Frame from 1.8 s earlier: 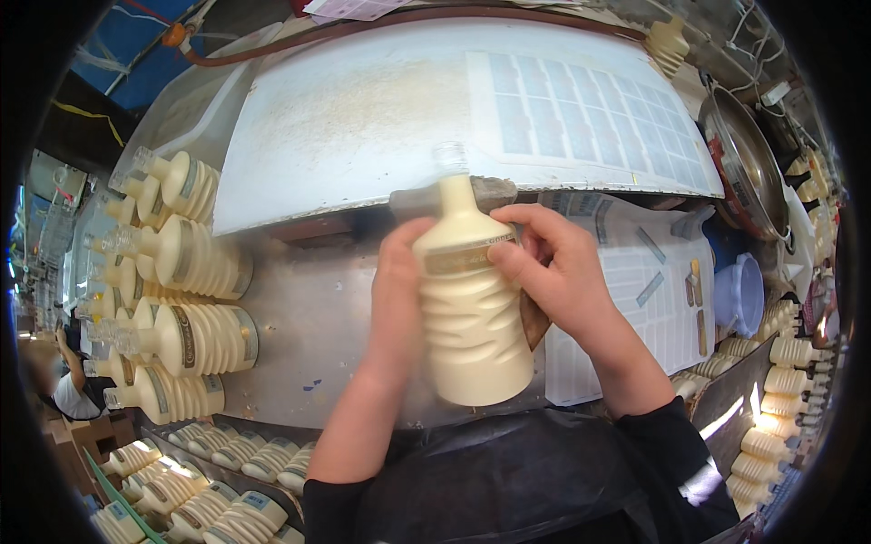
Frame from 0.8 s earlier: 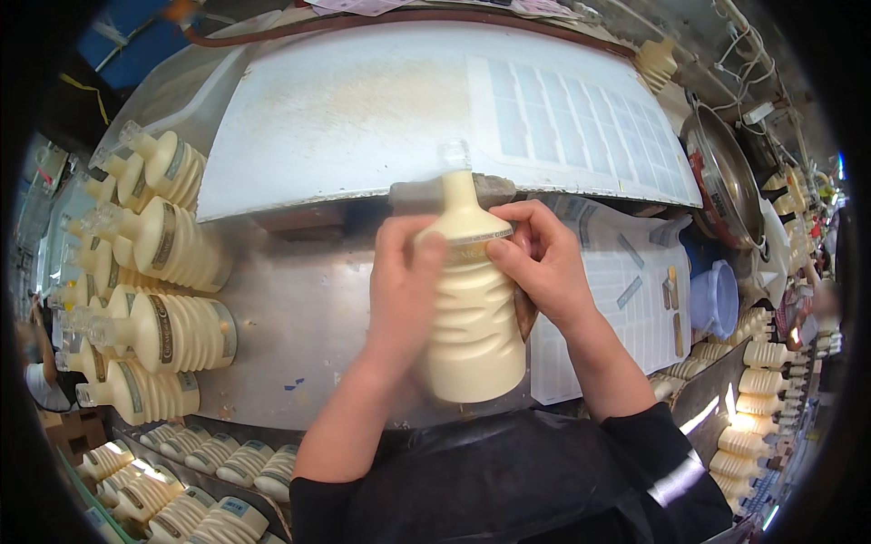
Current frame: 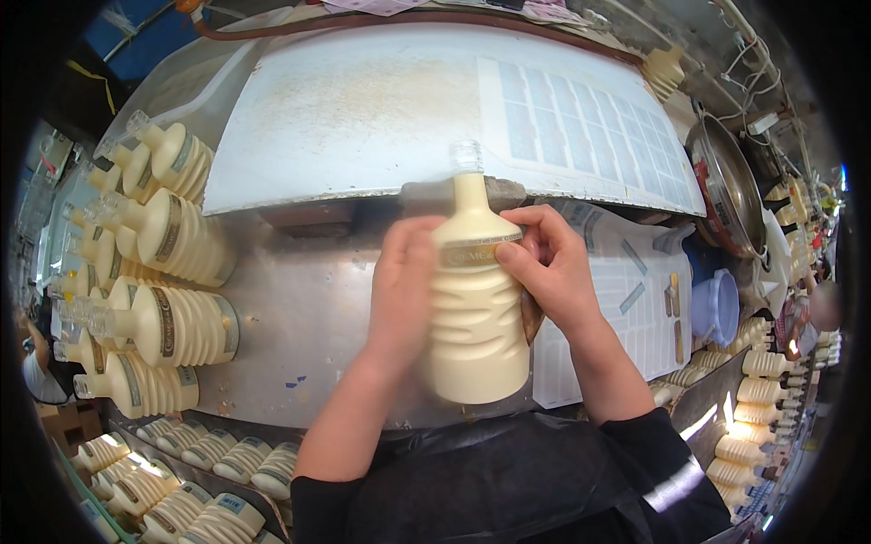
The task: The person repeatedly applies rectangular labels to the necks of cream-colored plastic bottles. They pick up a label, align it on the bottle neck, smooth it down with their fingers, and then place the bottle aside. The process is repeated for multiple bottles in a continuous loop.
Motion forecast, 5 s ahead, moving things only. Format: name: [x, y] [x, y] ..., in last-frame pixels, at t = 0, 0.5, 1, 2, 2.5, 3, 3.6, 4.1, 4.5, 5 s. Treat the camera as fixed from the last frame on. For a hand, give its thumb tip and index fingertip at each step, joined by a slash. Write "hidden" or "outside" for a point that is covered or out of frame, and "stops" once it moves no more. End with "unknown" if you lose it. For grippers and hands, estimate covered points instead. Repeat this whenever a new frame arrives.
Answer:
cream ribbed bottle: [476, 292] [474, 292] [476, 293] [477, 265] [465, 319] [464, 292] [462, 289] [474, 288] [487, 295] [458, 294]
brown scraper card: [532, 310] [530, 314] [530, 308] [480, 241] [445, 197] [498, 187] [511, 192] [508, 187] [485, 186] [451, 184]
gold label strip: [472, 253] [471, 255] [476, 252] [480, 248] [464, 249] [448, 251] [449, 250] [459, 246] stops
left hand: [431, 236]/[443, 229] [417, 236]/[433, 221] [423, 243]/[431, 227] [368, 256]/[425, 239] [410, 226]/[432, 224] [423, 248]/[410, 218] [469, 316]/[397, 239] [493, 320]/[432, 249] [506, 314]/[463, 263] [501, 312]/[442, 250]
right hand: [493, 251]/[501, 222] [495, 252]/[502, 224] [510, 241]/[508, 218] [435, 329]/[420, 308] [466, 216]/[460, 163] [512, 203]/[523, 153] [521, 208]/[534, 161] [519, 197]/[525, 153] [418, 199]/[420, 174] [464, 202]/[459, 165]

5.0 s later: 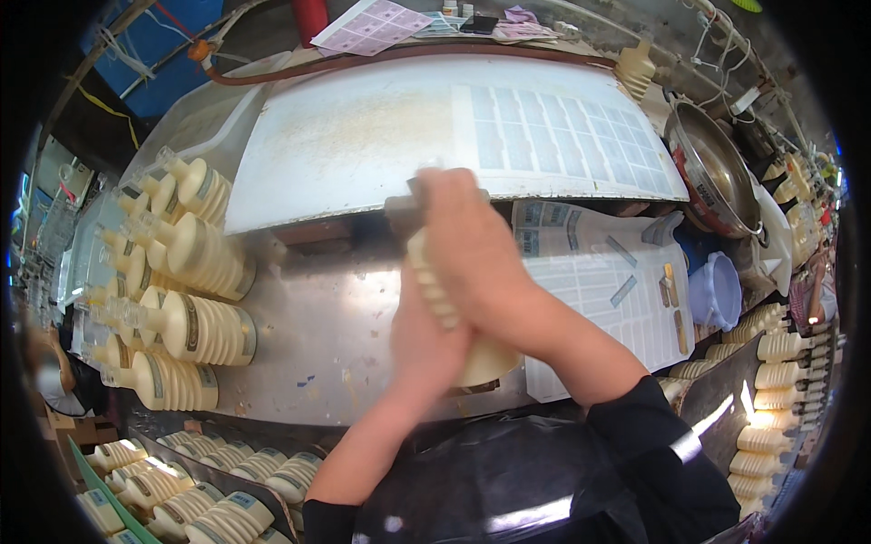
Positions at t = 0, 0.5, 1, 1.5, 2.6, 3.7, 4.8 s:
brown scraper card: [421, 194] [488, 195] [495, 198] hidden [498, 303] [503, 308] [522, 306]
left hand: [481, 305]/[427, 255] [396, 246]/[421, 242] [385, 251]/[424, 246] [383, 247]/[416, 233] [439, 250]/[410, 219] [435, 248]/[412, 220] [419, 251]/[411, 226]
right hand: [431, 207]/[427, 179] [496, 204]/[498, 167] [500, 205]/[505, 169] [387, 223]/[392, 202] [464, 241]/[454, 229] [470, 249]/[460, 232] [472, 256]/[462, 227]

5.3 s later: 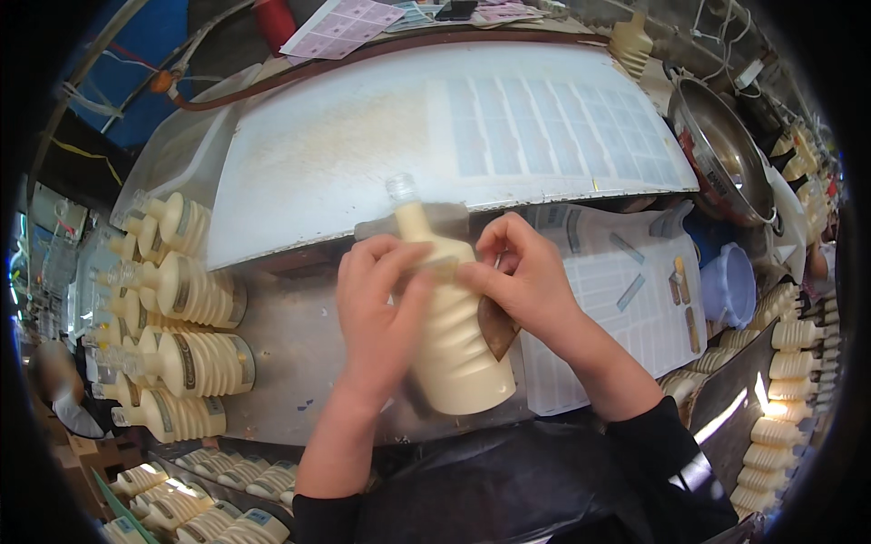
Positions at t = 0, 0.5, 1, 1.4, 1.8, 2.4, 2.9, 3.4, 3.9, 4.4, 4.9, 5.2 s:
brown scraper card: [497, 326] [497, 332] [489, 331] [481, 330] [483, 329] [504, 324] [489, 318] [501, 323] [491, 335] [501, 329] [498, 327] [505, 300]
left hand: [425, 276]/[423, 253] [433, 273]/[424, 247] [432, 273]/[425, 248] [429, 270]/[427, 247] [416, 271]/[425, 248] [428, 263]/[420, 237] [430, 273]/[418, 232] [437, 270]/[418, 237] [423, 259]/[422, 242] [424, 272]/[419, 241] [422, 261]/[421, 243] [405, 250]/[419, 242]
right hand: [466, 268]/[478, 252] [464, 264]/[470, 268] [465, 259]/[471, 267] [461, 259]/[468, 265] [460, 256]/[470, 240] [455, 267]/[452, 243] [449, 241]/[457, 231] [459, 253]/[453, 237] [449, 264]/[456, 243] [456, 265]/[454, 250] [458, 258]/[454, 241] [483, 232]/[466, 237]

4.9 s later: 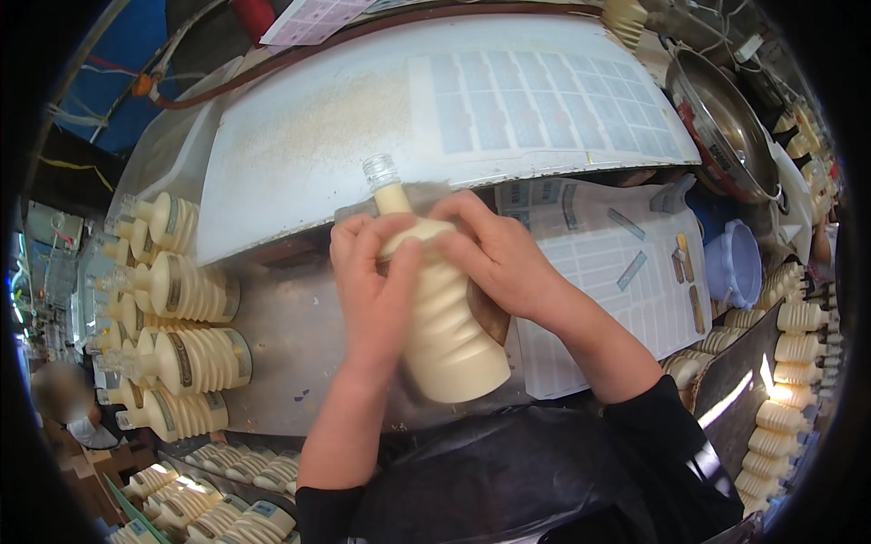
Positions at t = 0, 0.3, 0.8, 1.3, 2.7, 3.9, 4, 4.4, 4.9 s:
brown scraper card: [489, 310] [495, 281] [452, 222] [438, 256] [453, 196] [468, 220] [482, 224] [599, 316] [639, 270]
gold label strip: [423, 250] [421, 250] [409, 256] [405, 254] [416, 247] [405, 248] [408, 243] [399, 247] [397, 246]
left hand: [406, 244]/[405, 225] [388, 233]/[403, 224] [406, 282]/[392, 240] [430, 293]/[377, 240] [436, 315]/[372, 251] [437, 322]/[359, 255] [432, 318]/[355, 257] [424, 357]/[364, 292] [423, 356]/[355, 297]
right hand: [443, 238]/[440, 221] [469, 210]/[452, 216] [458, 221]/[461, 185] [454, 276]/[430, 268] [474, 203]/[484, 170] [472, 225]/[479, 195] [485, 221]/[488, 195] [601, 264]/[592, 276] [650, 236]/[645, 212]

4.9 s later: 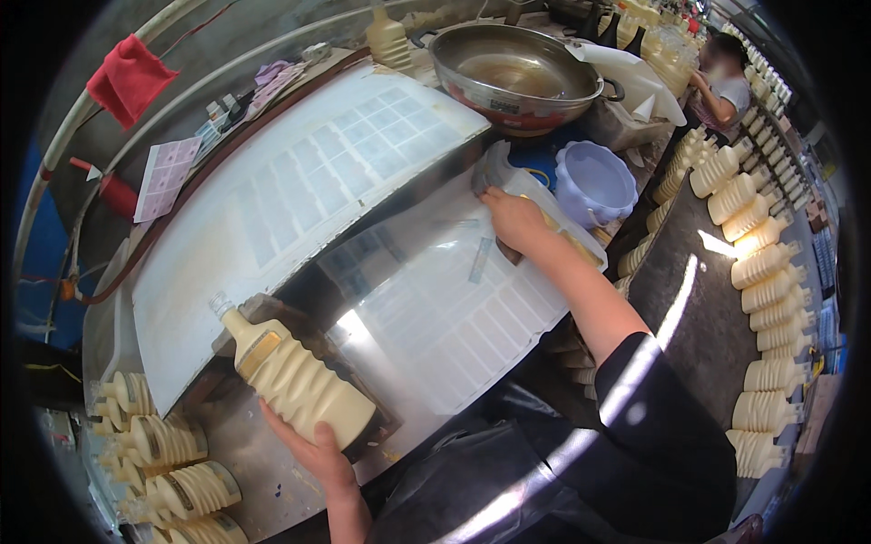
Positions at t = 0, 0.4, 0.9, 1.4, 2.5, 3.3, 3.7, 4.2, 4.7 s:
brown scraper card: [509, 250] [534, 302] [532, 279] hidden [428, 449] [420, 454] [426, 428] [423, 435] [414, 419]
pale blue label strip: hidden hidden [488, 208] [540, 284] [344, 417] [343, 417] [343, 419] [341, 429] [347, 413]
left hand: [318, 421]/[262, 398] [316, 424]/[263, 395] [316, 421]/[263, 395] [319, 416]/[255, 407] [335, 443]/[333, 442] [327, 434]/[322, 418] [320, 444]/[320, 431] [318, 445]/[319, 441] [324, 431]/[329, 438]
right hand: [500, 216]/[486, 198] [526, 267]/[510, 242] [521, 239]/[502, 225] [555, 325]/[548, 304] [374, 424]/[338, 392] [368, 417]/[334, 387] [363, 400]/[357, 393] [358, 407]/[364, 403] [358, 388]/[367, 383]

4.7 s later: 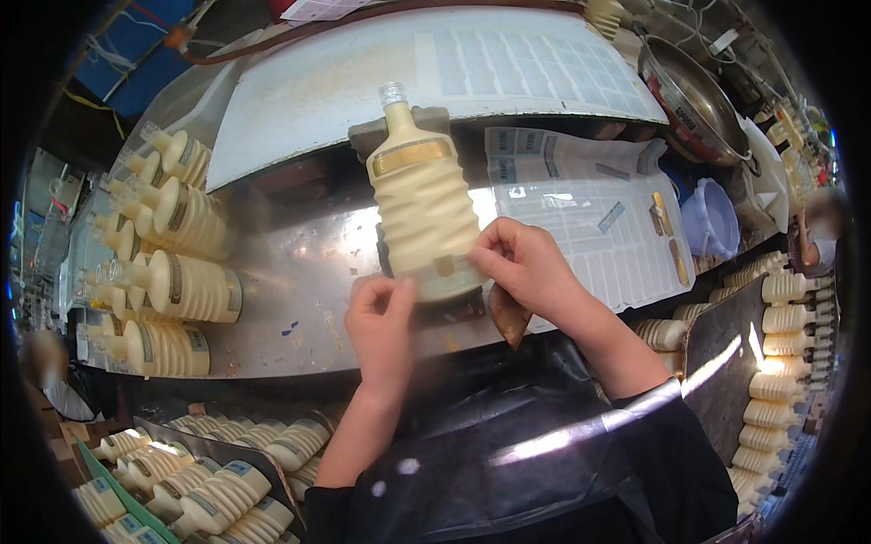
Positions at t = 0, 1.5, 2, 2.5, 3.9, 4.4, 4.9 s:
brown scraper card: [509, 314] [511, 316] [521, 306] [512, 318] [538, 302] [529, 316] [510, 322]
left hand: [405, 282]/[403, 293] [416, 271]/[389, 249] [390, 275]/[382, 248] [411, 280]/[388, 248] [442, 292]/[396, 248] [431, 299]/[388, 256] [408, 273]/[386, 250]
right hand: [475, 253]/[482, 255] [468, 262]/[464, 237] [488, 246]/[466, 233] [471, 261]/[466, 230] [512, 238]/[483, 245] [501, 260]/[478, 253] [471, 260]/[459, 238]

